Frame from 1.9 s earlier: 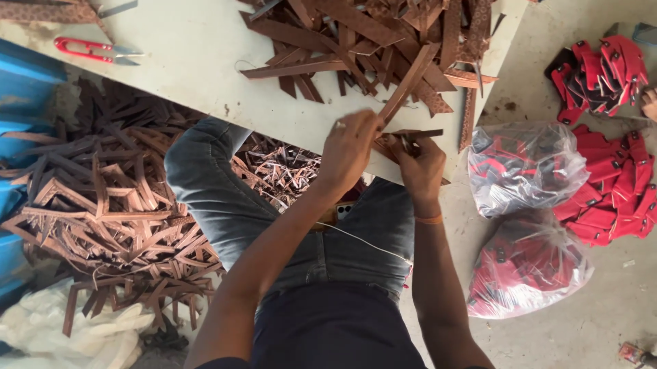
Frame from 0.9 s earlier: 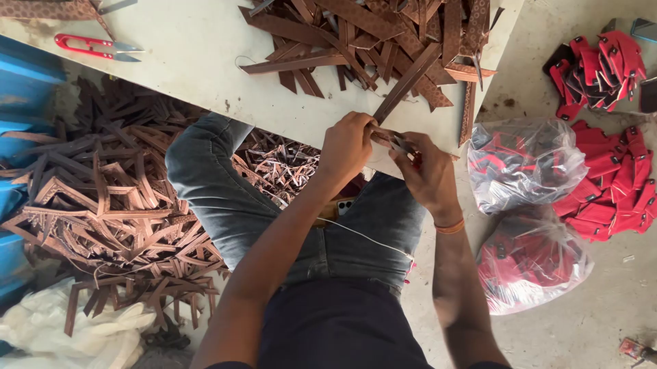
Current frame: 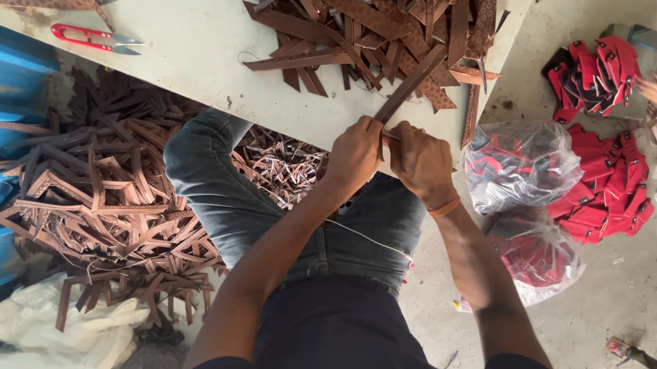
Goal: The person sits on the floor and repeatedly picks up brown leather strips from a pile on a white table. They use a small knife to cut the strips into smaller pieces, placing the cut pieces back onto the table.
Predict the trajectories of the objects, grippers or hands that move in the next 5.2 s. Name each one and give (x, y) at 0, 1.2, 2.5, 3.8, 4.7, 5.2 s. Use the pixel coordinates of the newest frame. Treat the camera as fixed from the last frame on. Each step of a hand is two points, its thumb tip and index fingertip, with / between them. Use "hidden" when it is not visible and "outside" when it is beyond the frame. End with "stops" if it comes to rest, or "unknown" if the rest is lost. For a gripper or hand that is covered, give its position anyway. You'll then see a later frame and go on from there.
left hand: (376, 146)/(378, 129) (370, 139)/(375, 124) (364, 121)/(365, 128) (365, 129)/(368, 125) (363, 132)/(363, 125) (357, 124)/(360, 127)

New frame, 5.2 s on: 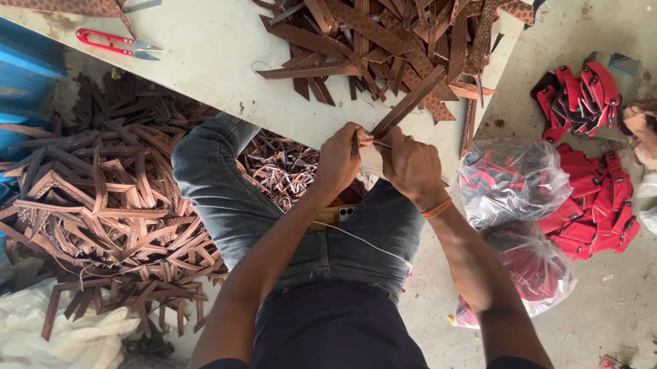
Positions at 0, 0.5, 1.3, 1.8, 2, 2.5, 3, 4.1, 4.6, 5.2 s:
small metal knife: (381, 144) (378, 143) (378, 145) (380, 144) (376, 141) (376, 144) (393, 156) (413, 165) (424, 171) (473, 186)
V-shaped brown leather strip: (309, 71) (309, 71) (309, 71) (309, 71) (309, 71) (309, 71) (309, 71) (309, 71) (316, 141) (401, 128)
left hand: (357, 135)/(361, 138) (358, 127)/(361, 136) (353, 132)/(355, 140) (353, 130)/(357, 139) (356, 132)/(357, 140) (353, 130)/(356, 139) (304, 150)/(317, 151) (304, 123)/(314, 117) (323, 137)/(325, 135) (399, 132)/(396, 113)
right hand: (379, 147)/(393, 139) (383, 144)/(391, 140) (377, 148)/(393, 141) (377, 147)/(392, 141) (374, 144)/(390, 140) (375, 146)/(388, 140) (381, 157)/(394, 150) (397, 162)/(396, 158) (411, 162)/(407, 161) (462, 175)/(465, 170)

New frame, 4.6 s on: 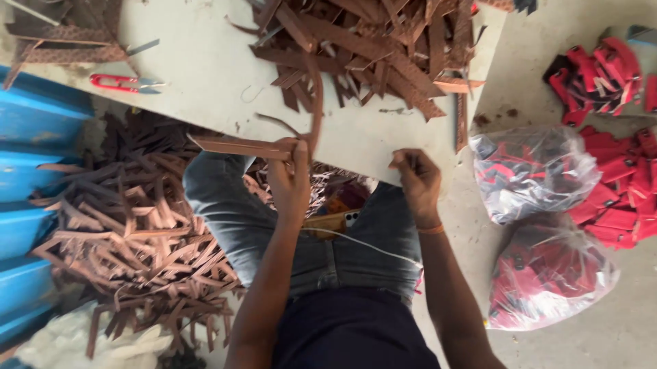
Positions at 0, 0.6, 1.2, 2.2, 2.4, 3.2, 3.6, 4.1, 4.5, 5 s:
small metal knife: (413, 163) (465, 172) (413, 140) (387, 144) (384, 143) (379, 139) (384, 141) (378, 141) (381, 140) (384, 143)
V-shaped brown leather strip: (293, 150) (376, 125) (374, 118) (380, 115) (380, 116) (378, 113) (380, 114) (377, 116) stops
left hand: (303, 144)/(307, 142) (380, 128)/(376, 110) (378, 151)/(371, 131) (369, 141)/(370, 137) (368, 144)/(369, 137) (368, 146)/(369, 138) (367, 132)/(366, 134) (366, 153)/(367, 135) (365, 147)/(365, 135) (363, 141)/(362, 134)
right hand: (398, 156)/(395, 156) (451, 162)/(454, 157) (406, 136)/(406, 122) (386, 146)/(390, 140) (383, 146)/(390, 142) (379, 142)/(389, 140) (383, 143)/(388, 138) (384, 141)/(388, 140) (379, 142)/(387, 139) (385, 146)/(387, 140)

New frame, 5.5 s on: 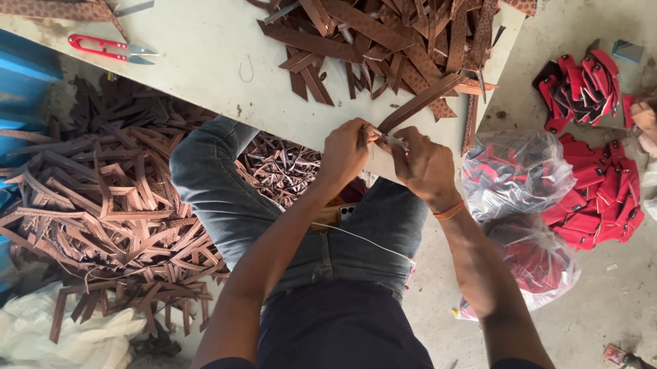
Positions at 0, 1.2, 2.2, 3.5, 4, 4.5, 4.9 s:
small metal knife: (395, 142) (388, 134) (386, 135) (382, 138) (374, 137) (377, 135) (375, 129)
V-shaped brown leather strip: (395, 119) (393, 114) (392, 116) (391, 121) (388, 117) (388, 114) (385, 108)
left hand: (369, 129)/(368, 133) (373, 134)/(368, 130) (370, 131)/(367, 130) (358, 129)/(358, 133) (355, 132)/(358, 133) (357, 131)/(358, 135) (347, 134)/(351, 137)
right hand: (395, 144)/(400, 139) (391, 139)/(401, 137) (384, 138)/(396, 132) (383, 140)/(395, 134) (373, 136)/(385, 127) (375, 136)/(387, 123) (373, 135)/(381, 122)

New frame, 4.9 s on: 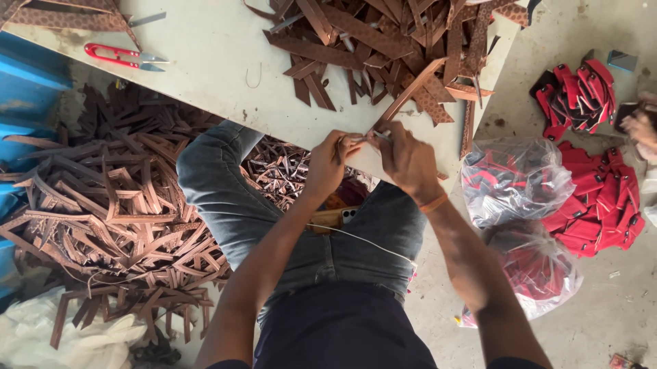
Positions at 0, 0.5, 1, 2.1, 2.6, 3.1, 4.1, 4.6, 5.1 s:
small metal knife: (380, 135) (390, 171) (368, 209) (429, 159) (493, 163) (417, 178) (405, 158) (404, 154) (393, 152)
V-shaped brown leather strip: (389, 115) (386, 150) (357, 183) hidden hidden hidden hidden hidden hidden
V-shaped brown leather strip: (312, 52) (312, 52) (312, 52) (327, 60) (387, 134) (405, 126) stops
left hand: (352, 140)/(355, 143) (322, 154)/(331, 157) (322, 179)/(323, 178) (345, 88)/(345, 75) (374, 150)/(371, 141) (381, 142)/(381, 132) (383, 155)/(385, 141) (383, 147)/(383, 146) (379, 153)/(382, 146)
right hand: (377, 140)/(386, 128) (385, 172)/(390, 163) (366, 209)/(362, 197) (413, 155)/(410, 148) (476, 153)/(470, 153) (416, 178)/(416, 166) (392, 158)/(390, 152) (400, 155)/(405, 148) (392, 153)/(396, 150)

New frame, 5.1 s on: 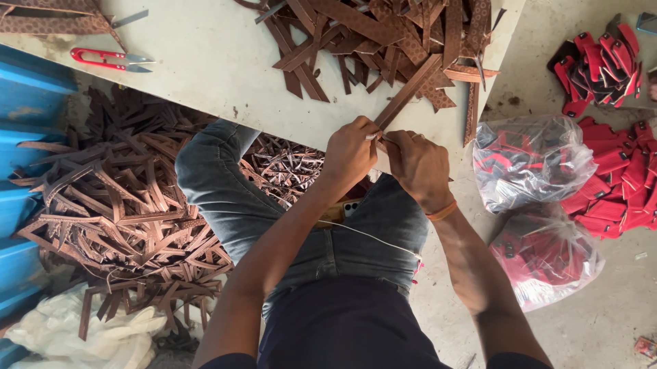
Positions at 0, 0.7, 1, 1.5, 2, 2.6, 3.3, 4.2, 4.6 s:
left hand: (373, 143)/(377, 135) (375, 135)/(370, 134) (374, 141)/(372, 136) (372, 142)/(372, 136) (369, 135)/(364, 143) (366, 131)/(363, 136) (363, 130)/(362, 134) (363, 133)/(356, 129) (363, 133)/(355, 127)

